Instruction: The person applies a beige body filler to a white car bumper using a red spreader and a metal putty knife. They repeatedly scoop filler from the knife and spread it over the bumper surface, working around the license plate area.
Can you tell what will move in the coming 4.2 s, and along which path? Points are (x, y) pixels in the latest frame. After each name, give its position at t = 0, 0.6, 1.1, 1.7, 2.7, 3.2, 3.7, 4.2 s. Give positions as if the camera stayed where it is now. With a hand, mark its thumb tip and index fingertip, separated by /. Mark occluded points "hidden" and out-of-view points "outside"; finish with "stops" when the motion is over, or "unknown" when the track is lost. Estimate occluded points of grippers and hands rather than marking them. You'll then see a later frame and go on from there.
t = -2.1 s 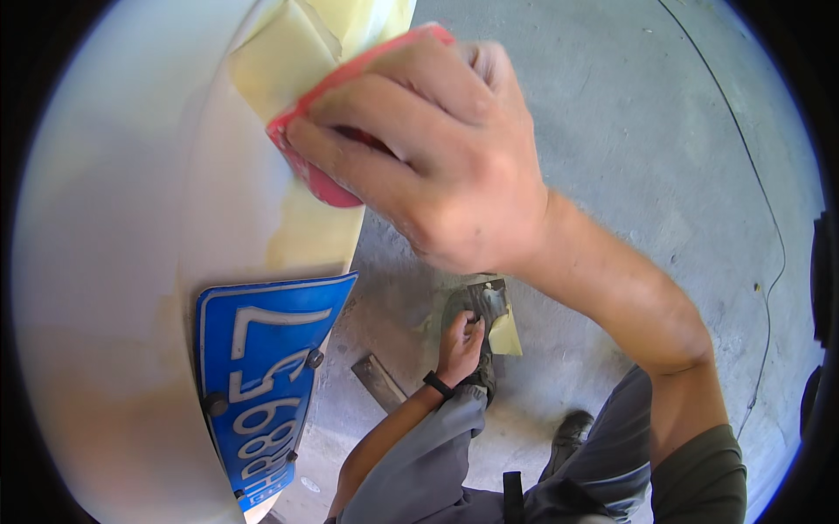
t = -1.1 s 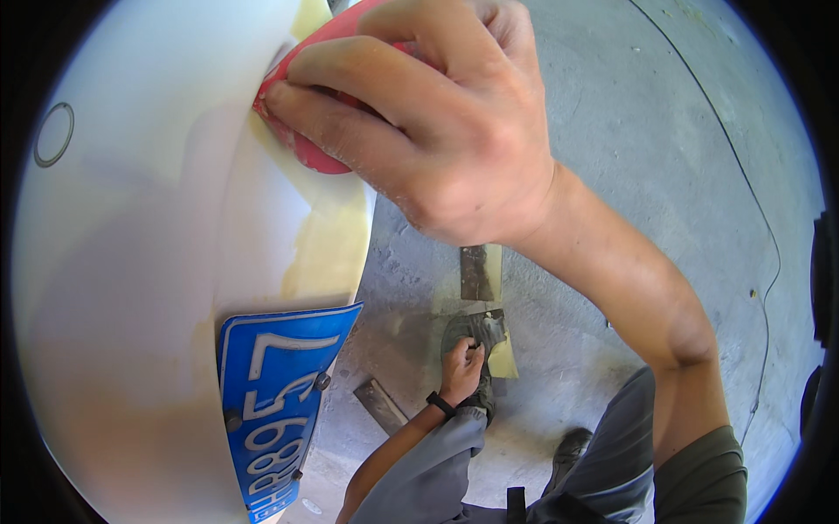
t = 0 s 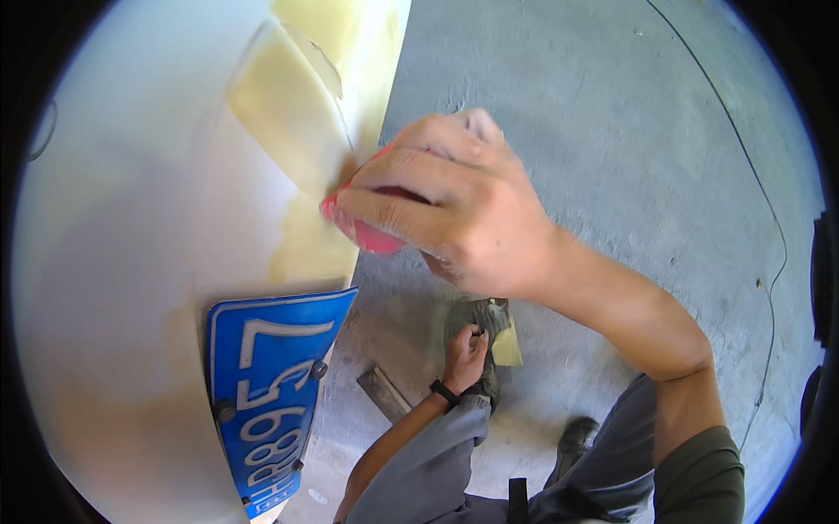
red plastic spreader: (375, 199) (322, 54) (356, 121) (394, 216) (326, 93) (377, 162) (390, 203) (395, 245)
right hand: (397, 229)/(352, 196) (360, 84)/(287, 59) (378, 194)/(334, 156) (409, 258)/(373, 238) (362, 135)/(309, 104) (388, 229)/(354, 196) (401, 256)/(362, 229) (420, 261)/(383, 255)

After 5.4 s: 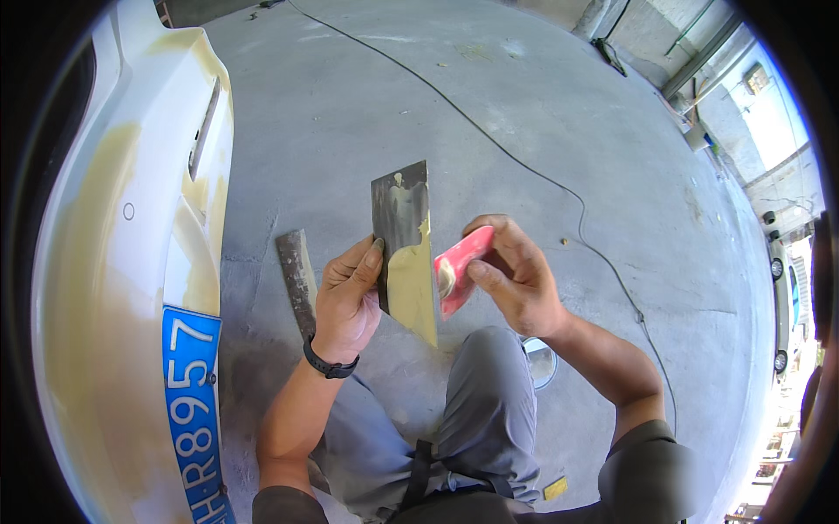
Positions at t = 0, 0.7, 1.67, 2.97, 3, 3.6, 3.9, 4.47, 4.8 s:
red plastic spreader: (463, 266) (427, 243) (387, 244) (406, 216) (397, 229) (386, 219) (349, 209) (207, 187) (205, 185)
metal putty knife with beige filler: (405, 252) (371, 222) (328, 208) (325, 224) (325, 224) (363, 248) (316, 257) (300, 289) (299, 292)
left hand: (373, 254)/(402, 236) (336, 236)/(358, 223) (316, 228)/(322, 214) (309, 239)/(316, 229) (309, 240)/(316, 231) (333, 251)/(348, 243) (294, 272)/(308, 259) (281, 296)/(293, 284) (281, 299)/(292, 287)
right hand: (464, 259)/(458, 221) (431, 250)/(406, 217) (394, 241)/(387, 224) (412, 229)/(402, 225) (409, 232)/(399, 228) (389, 216)/(371, 208) (354, 201)/(348, 197) (223, 211)/(205, 195) (221, 205)/(200, 191)

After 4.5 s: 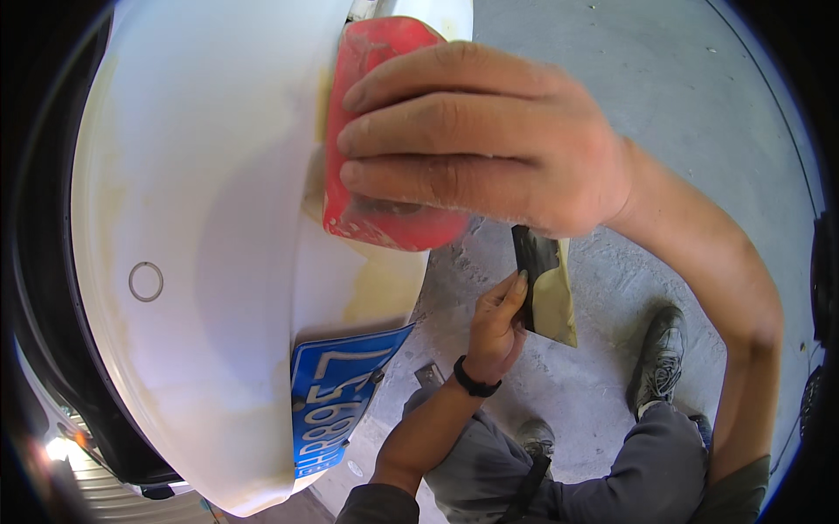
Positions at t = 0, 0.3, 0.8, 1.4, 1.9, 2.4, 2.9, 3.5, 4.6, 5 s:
red plastic spreader: (393, 134) (388, 127) (435, 148) (481, 189) (588, 304) (396, 136) (456, 167) (468, 90) (638, 318) (660, 325)
metal putty knife with beige filler: (547, 278) (544, 282) (540, 292) (532, 293) (532, 279) (519, 274) (517, 292) (552, 279) (572, 260) (594, 251)
left hand: (517, 280)/(539, 263) (514, 284)/(536, 266) (511, 297)/(528, 276) (500, 301)/(521, 285) (509, 284)/(530, 263) (495, 281)/(513, 264) (493, 290)/(510, 277) (526, 280)/(544, 268) (547, 266)/(567, 250) (578, 259)/(584, 260)
right hand: (439, 193)/(385, 164) (436, 174)/(372, 148) (469, 193)/(427, 168) (516, 199)/(475, 181) (609, 326)/(586, 302) (437, 138)/(406, 127) (477, 197)/(444, 185) (483, 119)/(461, 104) (636, 326)/(632, 300) (657, 330)/(649, 314)

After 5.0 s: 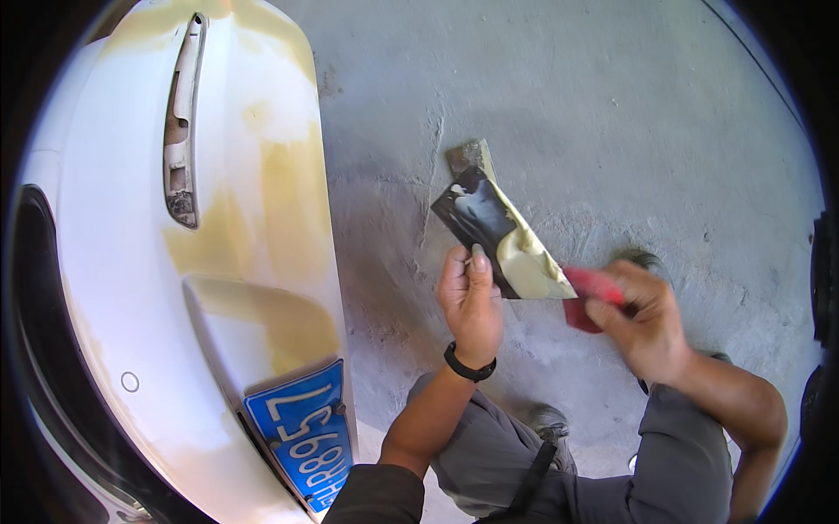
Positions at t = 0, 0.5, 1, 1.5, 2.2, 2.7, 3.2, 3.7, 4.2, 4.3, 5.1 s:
red plastic spreader: (593, 296) (595, 297) (623, 251) (620, 242) (558, 356) (363, 226) (215, 248) (213, 258) (211, 265) (221, 265) (231, 241)
metal putty knife with beige filler: (498, 238) (517, 240) (552, 260) (529, 272) (476, 262) (500, 280) (521, 308) (536, 317) (542, 311) (543, 311) (528, 307)
left hand: (481, 253)/(491, 251) (494, 259)/(504, 254) (521, 269)/(531, 257) (488, 282)/(490, 267) (457, 273)/(460, 259) (483, 287)/(484, 282) (486, 294)/(490, 289) (502, 303)/(499, 293) (504, 316)/(505, 304) (506, 317)/(505, 305) (498, 293)/(502, 295)
right hand: (590, 303)/(577, 287) (599, 310)/(587, 292) (637, 256)/(620, 236) (630, 239)/(620, 236) (574, 353)/(556, 353) (395, 246)/(350, 212) (252, 277)/(197, 289) (249, 295)/(197, 298) (261, 299)/(209, 297) (265, 302)/(211, 297) (271, 277)/(210, 273)

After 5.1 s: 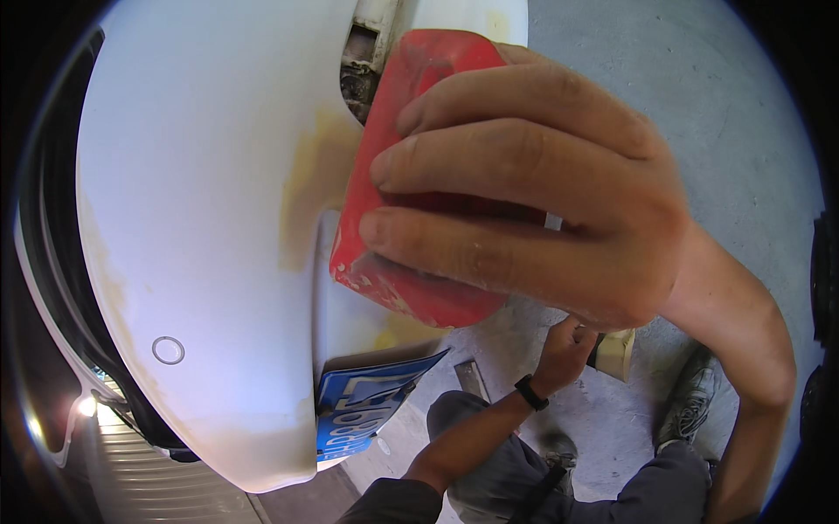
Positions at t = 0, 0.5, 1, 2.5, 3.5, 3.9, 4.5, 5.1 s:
red plastic spreader: (430, 181) (433, 184) (388, 203) (450, 228) (375, 190) (428, 210) (439, 219) (381, 194)
metal putty knife with beige filler: (613, 348) (613, 339) (613, 346) (615, 370) (614, 355) (614, 363) (615, 363) (615, 348)
left hand: (595, 324)/(594, 325) (595, 329)/(595, 326) (595, 331)/(594, 324) (594, 345)/(593, 332) (595, 331)/(595, 327) (596, 332)/(597, 322) (602, 337)/(601, 323) (595, 332)/(595, 328)
right hand: (455, 250)/(393, 226) (468, 251)/(390, 225) (419, 269)/(348, 282) (468, 297)/(409, 291) (432, 254)/(351, 254) (453, 282)/(388, 262) (463, 281)/(406, 257) (428, 256)/(348, 258)

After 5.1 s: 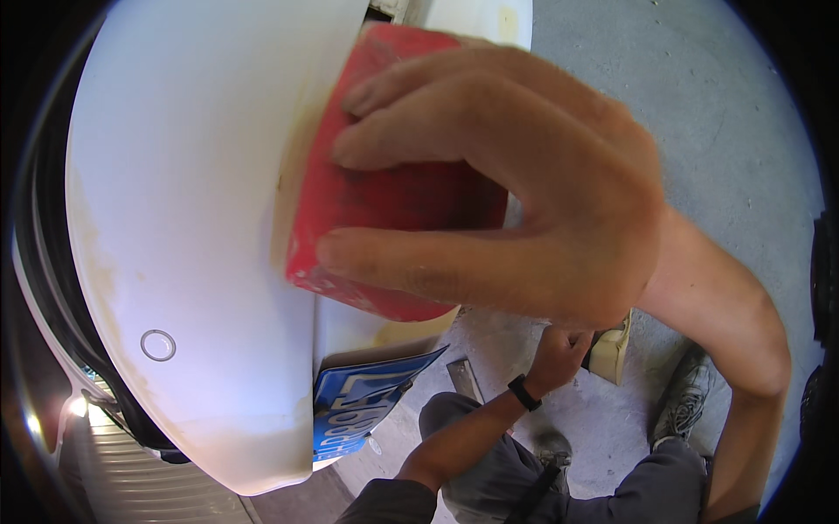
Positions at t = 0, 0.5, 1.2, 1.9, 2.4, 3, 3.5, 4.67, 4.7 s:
red plastic spreader: (391, 181) (384, 202) (379, 174) (380, 178) (448, 205) (643, 337) (735, 265) (462, 337) (507, 339)
metal putty knife with beige filler: (610, 346) (611, 352) (610, 346) (608, 354) (609, 357) (600, 303) (598, 301) (587, 313) (594, 309)
left hand: (590, 330)/(590, 326) (590, 335)/(580, 344) (591, 330)/(591, 329) (589, 330)/(589, 325) (590, 340)/(590, 333) (581, 304)/(604, 290) (574, 298)/(599, 289) (561, 313)/(584, 303) (560, 312)/(584, 303)
right hand: (435, 246)/(357, 244) (414, 274)/(339, 278) (409, 263)/(317, 260) (437, 273)/(365, 256) (456, 275)/(403, 249) (650, 363)/(637, 335) (726, 274)/(715, 241) (507, 349)/(434, 326) (542, 351)/(480, 324)

